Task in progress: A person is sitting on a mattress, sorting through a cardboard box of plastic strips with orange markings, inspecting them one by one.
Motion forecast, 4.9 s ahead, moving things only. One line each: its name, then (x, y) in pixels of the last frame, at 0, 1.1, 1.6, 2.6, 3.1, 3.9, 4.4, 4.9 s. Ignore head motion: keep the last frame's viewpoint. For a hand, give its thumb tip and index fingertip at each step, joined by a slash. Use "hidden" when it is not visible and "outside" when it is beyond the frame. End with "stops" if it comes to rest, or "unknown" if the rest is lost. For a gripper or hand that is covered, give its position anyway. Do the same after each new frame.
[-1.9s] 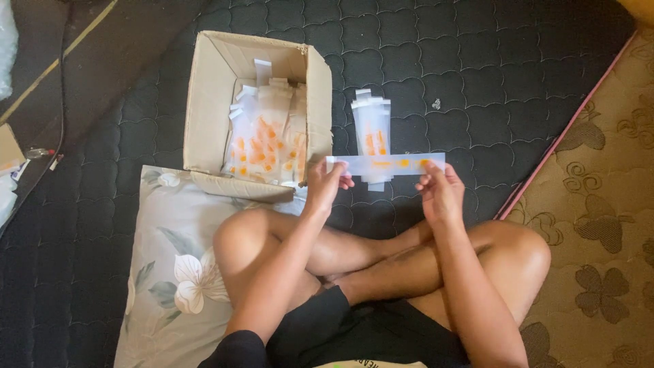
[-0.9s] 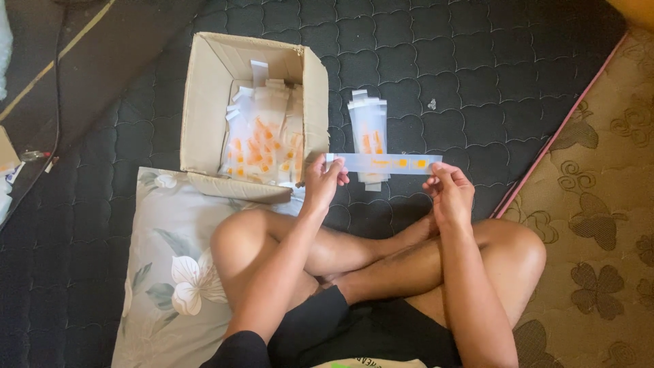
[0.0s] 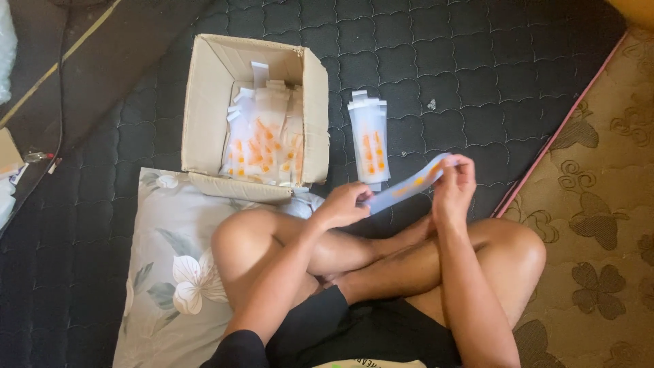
translucent plastic strip with orange markings: (407, 186) (372, 181) (366, 184) (365, 164) (409, 176) (401, 164) stops
left hand: (367, 209)/(369, 202) (362, 141)/(364, 139) (358, 144)/(359, 143) (338, 136)/(336, 134) (382, 182)/(377, 182) (346, 164)/(349, 158) (340, 157)/(340, 154) (342, 154)/(343, 152)
right hand: (447, 161)/(451, 161) (375, 213)/(375, 194) (370, 221)/(366, 206) (396, 196)/(396, 186) (401, 176)/(398, 183) (426, 166)/(426, 166) (431, 164)/(433, 163) (434, 163)/(435, 163)

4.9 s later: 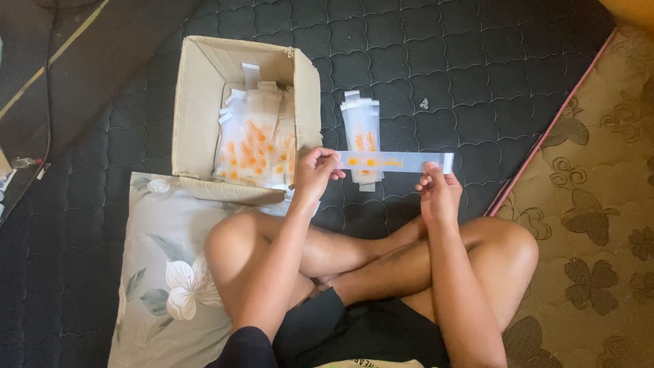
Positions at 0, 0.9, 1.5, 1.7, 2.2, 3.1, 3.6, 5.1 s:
translucent plastic strip with orange markings: (394, 162) (413, 178) (384, 199) (376, 183) (362, 167) (365, 166) (365, 167) (371, 192)
left hand: (337, 157)/(337, 154) (355, 201)/(357, 200) (376, 182)/(376, 179) (366, 164)/(367, 163) (352, 132)/(353, 134) (355, 134)/(355, 135) (354, 134)/(354, 134) (363, 151)/(363, 152)
right hand: (428, 164)/(430, 164) (440, 164)/(442, 163) (384, 180)/(389, 178) (382, 184)/(384, 176) (366, 217)/(367, 209) (368, 220)/(369, 212) (368, 220)/(368, 212) (383, 184)/(371, 183)

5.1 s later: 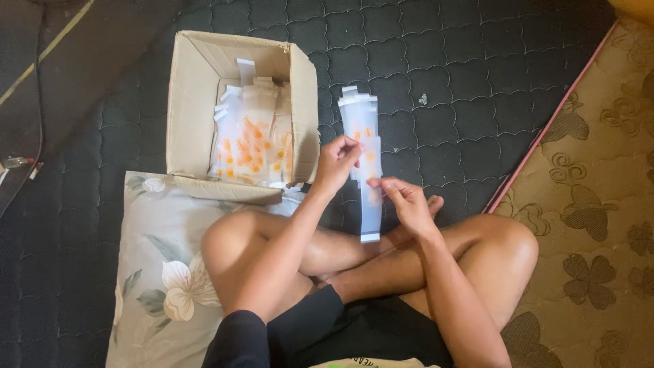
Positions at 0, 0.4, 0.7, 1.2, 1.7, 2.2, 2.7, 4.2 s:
translucent plastic strip with orange markings: (371, 189) (364, 179) (362, 174) (362, 176) (361, 175) (384, 161) (409, 184) (390, 162)
left hand: (363, 147)/(362, 149) (354, 130)/(354, 133) (353, 125)/(354, 127) (354, 126)/(355, 128) (352, 125)/(353, 126) (331, 149)/(331, 143) (380, 189)/(379, 181) (331, 157)/(334, 157)
right hand: (383, 181)/(371, 180) (377, 199)/(367, 205) (377, 204)/(367, 210) (375, 206)/(363, 211) (375, 206)/(363, 212) (416, 178)/(431, 153) (379, 176)/(379, 185) (430, 163)/(432, 160)

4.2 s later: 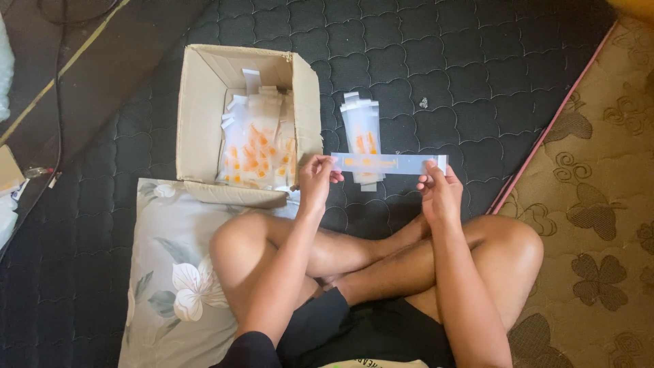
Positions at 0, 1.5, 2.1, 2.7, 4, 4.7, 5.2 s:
translucent plastic strip with orange markings: (389, 164) (389, 196) (367, 180) (361, 170) (357, 160) (405, 177) (378, 161)
left hand: (332, 160)/(335, 161) (378, 186)/(381, 181) (354, 150)/(355, 151) (354, 141)/(354, 143) (342, 136)/(341, 132) (382, 182)/(380, 180) (349, 168)/(347, 169)
right hand: (429, 164)/(431, 161) (394, 176)/(397, 171) (368, 204)/(369, 191) (364, 219)/(363, 206) (378, 202)/(380, 199) (384, 179)/(384, 186) (424, 164)/(425, 165)

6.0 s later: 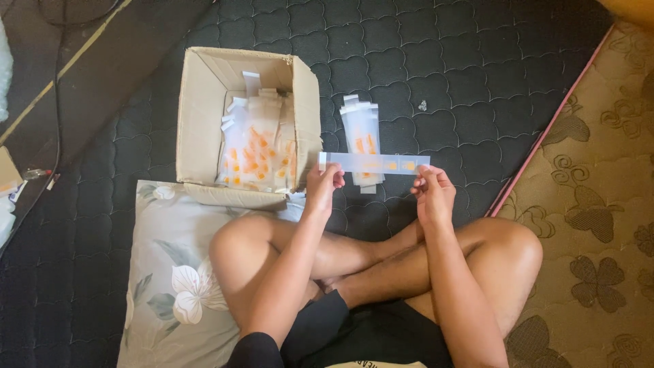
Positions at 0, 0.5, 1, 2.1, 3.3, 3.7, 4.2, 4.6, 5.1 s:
translucent plastic strip with orange markings: (374, 164) (374, 164) (378, 164) (368, 192) (360, 183) (360, 184) (380, 190) (380, 194) (364, 175)
left hand: (340, 166)/(337, 166) (340, 166)/(338, 166) (344, 170)/(342, 171) (357, 158)/(356, 159) (356, 151)/(354, 150) (356, 150)/(355, 149) (373, 194)/(370, 181) (372, 177)/(374, 173) (353, 145)/(353, 149)
right hand: (423, 169)/(424, 168) (423, 169)/(423, 168) (419, 169)/(423, 167) (370, 200)/(372, 190) (363, 222)/(363, 216) (363, 223)/(363, 216) (385, 192)/(385, 188) (391, 177)/(380, 177) (377, 206)/(367, 209)

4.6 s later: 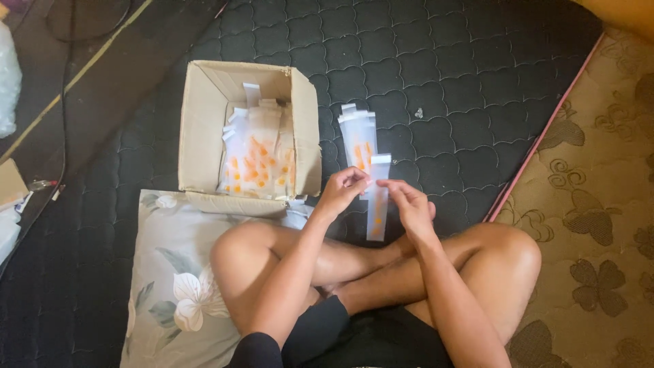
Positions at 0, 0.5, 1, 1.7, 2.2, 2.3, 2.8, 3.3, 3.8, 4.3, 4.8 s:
translucent plastic strip with orange markings: (378, 198) (363, 180) (359, 175) (359, 161) (357, 155) (356, 154) (345, 148) stops
translucent plastic strip with orange markings: hidden hidden hidden hidden hidden hidden hidden hidden (265, 166) (304, 164) (378, 182)
left hand: (370, 182)/(372, 178) (351, 151)/(351, 155) (349, 146)/(349, 148) (347, 137)/(349, 137) (353, 139)/(342, 133) (353, 137)/(340, 127) (267, 105)/(270, 106) (251, 153)/(247, 147) (241, 145)/(234, 133) (289, 164)/(298, 135) (339, 183)/(339, 183)
right hand: (388, 181)/(378, 182) (375, 211)/(366, 213) (373, 219)/(364, 220) (367, 201)/(363, 201) (362, 198)/(368, 188) (364, 197)/(369, 187) (314, 177)/(310, 168) (248, 149)/(247, 140) (254, 146)/(261, 143) (301, 164)/(312, 173) (409, 185)/(408, 182)

